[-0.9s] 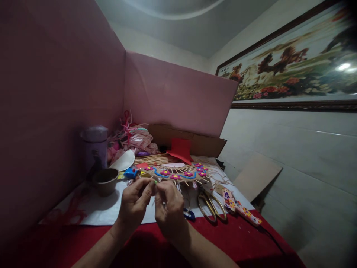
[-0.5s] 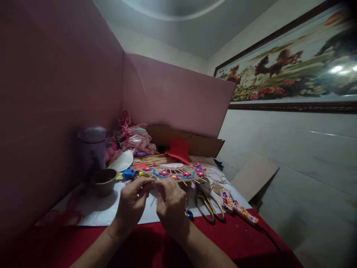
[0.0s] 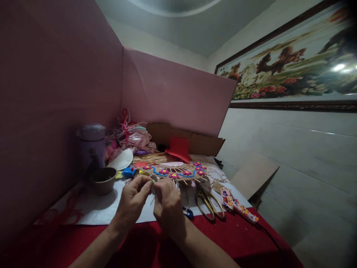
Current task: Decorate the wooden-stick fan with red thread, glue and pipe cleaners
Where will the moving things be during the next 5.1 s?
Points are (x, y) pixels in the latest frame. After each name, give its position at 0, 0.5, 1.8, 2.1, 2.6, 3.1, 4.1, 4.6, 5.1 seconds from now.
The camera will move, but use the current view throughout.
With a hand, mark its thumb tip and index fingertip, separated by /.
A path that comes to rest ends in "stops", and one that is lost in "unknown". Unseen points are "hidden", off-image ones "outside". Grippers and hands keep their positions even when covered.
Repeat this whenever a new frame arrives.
left hand: (154, 181)/(152, 186) (153, 183)/(156, 181) (155, 191)/(156, 197) (152, 187)/(151, 192) (151, 186)/(153, 186) (152, 183)/(155, 184) (154, 181)/(151, 186) stops
right hand: (158, 188)/(153, 190) (162, 189)/(155, 188) (164, 186)/(157, 188) (157, 192)/(150, 194) (158, 192)/(152, 193) (161, 188)/(157, 189) (162, 183)/(158, 185) (156, 190)/(151, 196) (158, 189)/(154, 194)

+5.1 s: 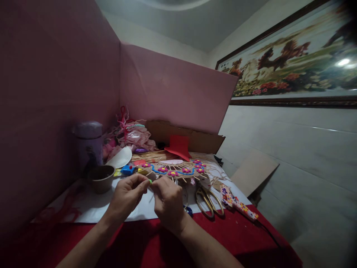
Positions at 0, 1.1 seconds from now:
left hand: (152, 180)/(149, 186) (156, 188)/(148, 196)

